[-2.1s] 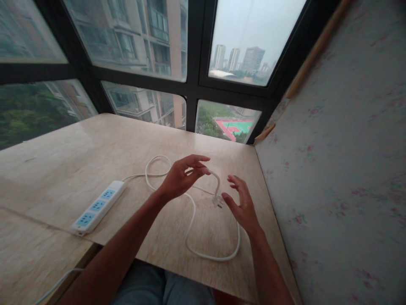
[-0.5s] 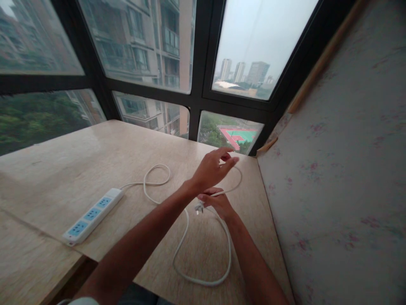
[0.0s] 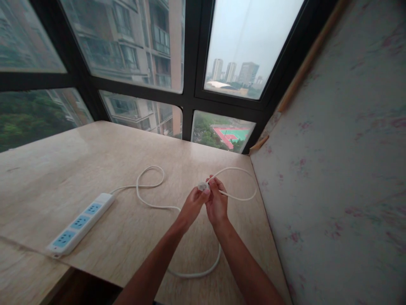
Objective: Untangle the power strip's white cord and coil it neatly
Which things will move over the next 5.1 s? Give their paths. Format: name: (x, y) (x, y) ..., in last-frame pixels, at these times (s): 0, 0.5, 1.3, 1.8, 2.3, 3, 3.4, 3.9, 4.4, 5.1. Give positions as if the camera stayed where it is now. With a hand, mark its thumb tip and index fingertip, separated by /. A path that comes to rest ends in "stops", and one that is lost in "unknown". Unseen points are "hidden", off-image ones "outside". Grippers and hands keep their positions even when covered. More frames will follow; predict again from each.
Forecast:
white power cord with plug: (219, 191) (208, 194) (203, 195) (209, 213) (206, 211) (211, 193) (218, 182) (213, 176) (205, 179) (195, 175)
left hand: (208, 188)/(209, 187) (193, 180)/(199, 183) (198, 177)/(195, 170) (226, 197)/(228, 182) (229, 185)/(227, 180) (192, 175)/(209, 185) (207, 196)/(215, 189) (219, 192)/(212, 183) (198, 182)/(195, 169) (179, 164)/(178, 163)
right hand: (212, 181)/(211, 178) (198, 190)/(202, 178) (229, 201)/(226, 193) (212, 206)/(210, 202) (221, 188)/(215, 191) (244, 174)/(241, 171) (247, 175)/(243, 173) (242, 175)/(239, 173) (234, 176)/(230, 174) (216, 182)/(216, 177)

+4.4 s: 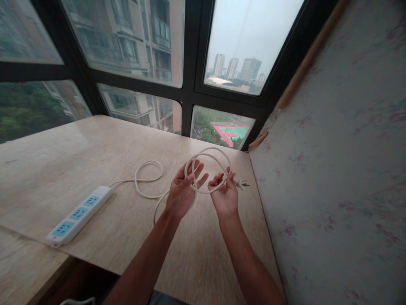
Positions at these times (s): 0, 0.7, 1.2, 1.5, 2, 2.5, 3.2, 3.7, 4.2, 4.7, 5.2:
white power cord with plug: (202, 173) (193, 169) (191, 167) (193, 169) (194, 171) (190, 170) (197, 174) (201, 171) (216, 168) (224, 173) (221, 174)
left hand: (195, 175)/(192, 162) (176, 157)/(175, 156) (171, 154)/(171, 155) (177, 152)/(177, 152) (187, 152)/(187, 151) (184, 154)/(186, 150) (194, 157)/(189, 154) (195, 159)/(191, 154) (187, 189)/(188, 184) (192, 209)/(197, 190) (202, 222)/(196, 185)
right hand: (231, 170)/(228, 169) (213, 176)/(213, 171) (208, 187)/(209, 169) (212, 196)/(205, 178) (202, 195)/(198, 189) (189, 189)/(187, 188) (191, 191)/(182, 193) (198, 181)/(182, 193) (210, 173)/(197, 178) (217, 176)/(203, 177) (214, 176)/(202, 177)

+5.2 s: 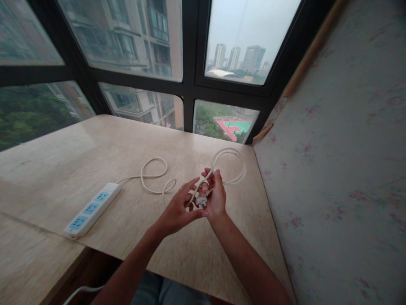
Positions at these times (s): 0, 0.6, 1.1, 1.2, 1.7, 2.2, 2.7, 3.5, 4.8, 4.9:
white power cord with plug: (225, 168) (215, 170) (207, 174) (207, 173) (212, 175) (197, 178) (193, 202) (206, 217) (237, 186) (239, 182)
left hand: (207, 214)/(200, 179) (191, 188)/(194, 189) (180, 169)/(187, 181) (179, 169)/(186, 180) (196, 176)/(189, 177) (183, 174)/(176, 174) (200, 199)/(197, 177) (212, 211)/(203, 169) (195, 172)/(194, 171) (201, 168)/(198, 172)
right hand: (218, 169)/(206, 171) (208, 172)/(199, 170) (196, 179)/(188, 178) (195, 179)/(188, 178) (194, 182)/(191, 179) (195, 205)/(192, 169) (204, 207)/(204, 167) (202, 202)/(195, 197) (254, 170)/(252, 167) (260, 166)/(259, 164)

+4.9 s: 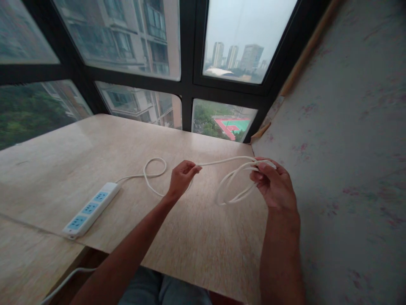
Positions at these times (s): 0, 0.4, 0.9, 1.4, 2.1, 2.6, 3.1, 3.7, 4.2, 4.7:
white power cord with plug: (237, 180) (230, 170) (215, 166) (198, 165) (195, 171) (196, 173) (203, 168) (190, 182) (191, 185) (193, 198)
left hand: (200, 167)/(197, 170) (216, 175)/(215, 189) (211, 178)/(209, 174) (181, 161)/(192, 167) (178, 160)/(183, 171) (182, 164)/(188, 173) (196, 174)/(190, 163) (186, 163)/(192, 168) (196, 166)/(196, 174) unknown
right hand: (257, 164)/(256, 162) (252, 158)/(253, 162) (234, 164)/(236, 169) (220, 169)/(220, 169) (212, 181)/(208, 179) (204, 169)/(205, 179) (209, 168)/(207, 178) (195, 179)/(192, 186) (196, 184)/(195, 193) (199, 190)/(198, 163)

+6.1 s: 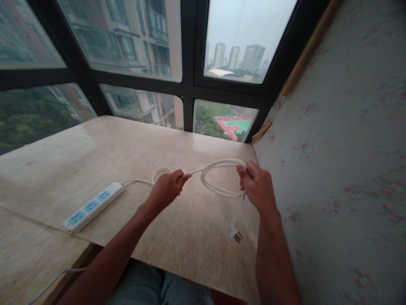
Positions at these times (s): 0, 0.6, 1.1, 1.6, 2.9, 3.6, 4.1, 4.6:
white power cord with plug: (224, 177) (218, 164) (214, 165) (205, 171) (192, 170) (192, 190) (189, 215) (191, 218)
left hand: (191, 178)/(183, 187) (196, 161)/(198, 163) (205, 172)/(206, 156) (194, 205)/(195, 161) (179, 164)/(181, 166) (176, 160)/(189, 176) (201, 206)/(201, 202) (205, 196)/(198, 166)
right hand: (238, 167)/(242, 178) (230, 160)/(233, 167) (220, 171)/(223, 173) (213, 174)/(217, 175) (202, 178)/(201, 181) (198, 180)/(197, 174) (204, 201)/(184, 183) (202, 201)/(194, 178)

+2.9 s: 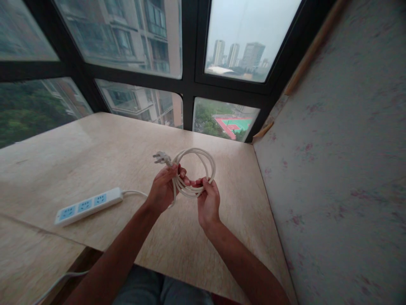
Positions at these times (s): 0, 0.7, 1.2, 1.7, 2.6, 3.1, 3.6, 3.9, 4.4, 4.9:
white power cord with plug: (193, 172) (193, 193) (191, 219) (192, 222) (211, 190) (221, 174) (210, 171) (208, 172) (201, 173) (200, 173)
left hand: (180, 166)/(182, 168) (177, 161)/(191, 178) (202, 209)/(202, 204) (207, 199)/(199, 167) (196, 179)/(197, 163) (200, 171)/(202, 180) (190, 164)/(195, 165) (198, 168)/(195, 162) (195, 161)/(188, 161) (187, 161)/(185, 165)
right hand: (204, 180)/(203, 182) (199, 182)/(198, 175) (206, 204)/(186, 186) (204, 204)/(195, 180) (226, 180)/(221, 180) (237, 169)/(237, 178) (218, 171)/(218, 174) (205, 173)/(206, 177) (198, 179)/(200, 179) (196, 178)/(199, 182)

